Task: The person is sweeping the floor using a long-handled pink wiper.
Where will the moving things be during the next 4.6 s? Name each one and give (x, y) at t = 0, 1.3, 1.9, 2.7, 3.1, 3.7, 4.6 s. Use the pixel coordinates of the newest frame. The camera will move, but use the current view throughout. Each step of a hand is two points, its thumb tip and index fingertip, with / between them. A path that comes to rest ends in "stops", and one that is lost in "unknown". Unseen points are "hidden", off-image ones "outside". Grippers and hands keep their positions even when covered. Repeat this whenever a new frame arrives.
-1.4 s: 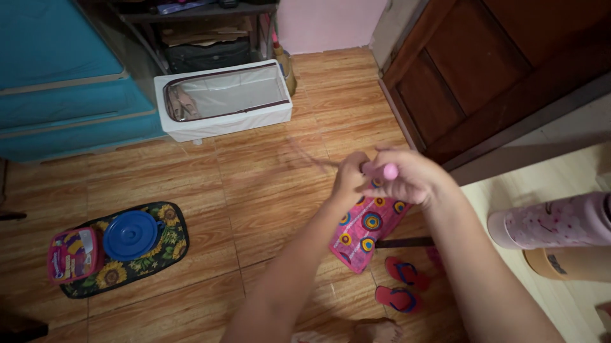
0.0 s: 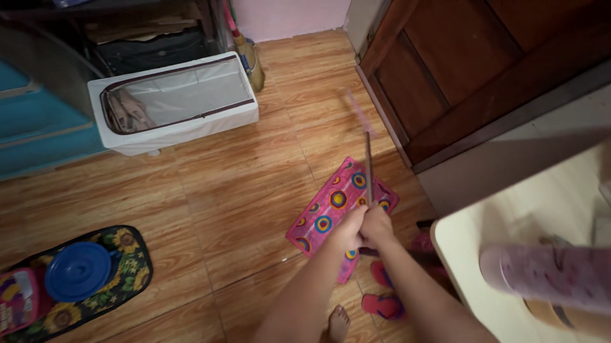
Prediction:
long-handled pink floor wiper: (368, 171) (271, 239) (345, 196) (312, 234) (248, 275) (255, 226) (225, 205)
left hand: (369, 205)/(379, 212) (298, 270)/(315, 283) (361, 220)/(373, 228) (323, 262)/(331, 266) (272, 295)/(285, 307) (285, 241)/(294, 247) (253, 228)/(270, 231)
right hand: (357, 211)/(367, 208) (273, 295)/(277, 290) (352, 242)/(353, 234) (315, 296)/(319, 279) (258, 325)/(259, 319) (275, 277)/(272, 271) (251, 264)/(251, 243)

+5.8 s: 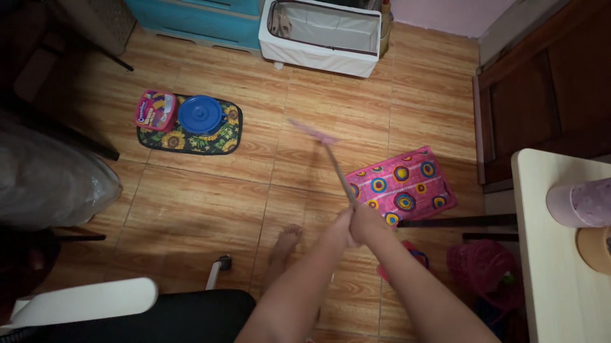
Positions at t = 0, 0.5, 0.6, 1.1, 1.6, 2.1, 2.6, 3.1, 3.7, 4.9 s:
long-handled pink floor wiper: (340, 174) (320, 105) (318, 94) (315, 74) (321, 108) (330, 169) (349, 157) (347, 108) (351, 91) (350, 177)
left hand: (359, 191)/(372, 200) (338, 127)/(351, 135) (336, 117)/(347, 124) (328, 100)/(341, 107) (335, 134)/(347, 140) (348, 187)/(362, 198) (353, 188)/(366, 200) (354, 136)/(365, 143) (359, 119)/(370, 128) (362, 197)/(376, 209)
right hand: (355, 217)/(354, 211) (334, 131)/(335, 130) (330, 120)/(333, 120) (325, 97)/(327, 98) (333, 135)/(335, 137) (343, 205)/(344, 203) (354, 195)/(357, 189) (354, 131)/(354, 132) (359, 115)/(361, 116) (362, 214)/(361, 206)

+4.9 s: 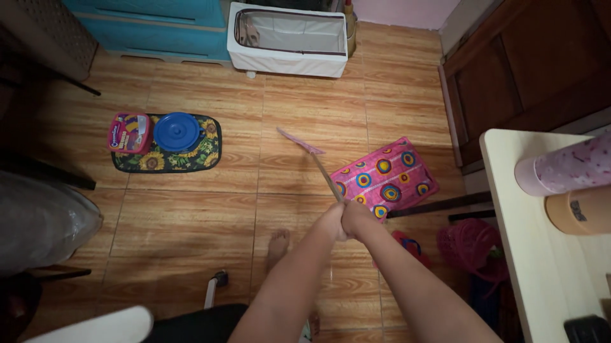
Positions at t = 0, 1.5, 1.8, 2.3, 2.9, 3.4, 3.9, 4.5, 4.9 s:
long-handled pink floor wiper: (327, 179) (318, 126) (321, 162) (324, 209) (319, 164) (316, 117) (320, 115) (358, 169) (386, 239)
left hand: (343, 197)/(358, 207) (331, 151)/(343, 159) (339, 185)/(349, 194) (345, 229)/(355, 237) (334, 185)/(346, 194) (330, 142)/(340, 150) (336, 145)/(343, 148) (379, 178)/(390, 185) (405, 240)/(413, 250)
right hand: (346, 215)/(343, 207) (331, 153)/(331, 152) (334, 193)/(333, 190) (341, 252)/(340, 246) (332, 198)/(332, 196) (327, 137)/(326, 139) (329, 142)/(328, 137) (372, 189)/(373, 193) (409, 285)/(404, 276)

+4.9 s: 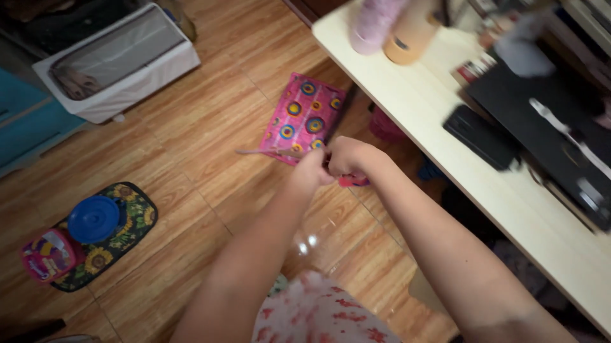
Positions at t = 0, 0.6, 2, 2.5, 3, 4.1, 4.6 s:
long-handled pink floor wiper: (310, 157) (392, 204) (477, 313) (468, 304) (466, 289) (470, 293) (441, 299)
left hand: (330, 148)/(341, 150) (409, 211)/(425, 217) outside (471, 338)/outside (461, 311)/(471, 320) (473, 310)/(482, 328) (461, 323)/outside
right hand: (336, 173)/(330, 170) (415, 233)/(421, 235) outside outside outside (475, 341)/(472, 341) outside

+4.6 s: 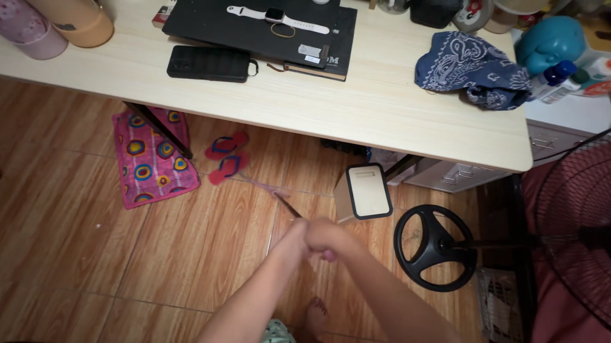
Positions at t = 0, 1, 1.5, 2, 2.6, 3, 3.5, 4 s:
long-handled pink floor wiper: (291, 209) (266, 207) (321, 197) (231, 185) (170, 181) (215, 178) (195, 197) (260, 203)
red flip-flop with blue strap: (226, 145) (226, 145) (226, 145) (226, 145) (128, 142) (198, 152) stops
red flip-flop with blue strap: (229, 169) (223, 169) (209, 169) (209, 169) (187, 172) (205, 177) stops
left hand: (328, 214)/(342, 226) (318, 210)/(329, 223) (330, 205)/(337, 217) (261, 197)/(270, 209) (165, 236)/(174, 247) (175, 232)/(185, 242) (155, 245)/(168, 253) (254, 267)/(268, 271)
right hand: (314, 247)/(314, 248) (274, 233)/(269, 238) (318, 231)/(312, 227) (217, 219)/(212, 220) (158, 214)/(154, 215) (196, 207)/(190, 211) (177, 238)/(171, 239) (268, 236)/(259, 236)

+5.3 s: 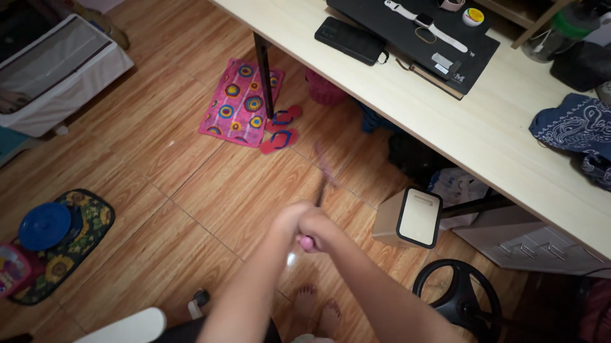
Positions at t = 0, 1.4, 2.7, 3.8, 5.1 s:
long-handled pink floor wiper: (321, 194) (222, 214) (162, 164) (155, 141) (206, 202)
left hand: (245, 251)/(259, 257) (262, 222)/(274, 219) (208, 176)/(218, 177) (196, 150)/(209, 152) (239, 198)/(251, 198)
right hand: (299, 225)/(297, 226) (250, 241)/(256, 245) (183, 177)/(187, 182) (186, 166)/(194, 167) (238, 227)/(242, 221)

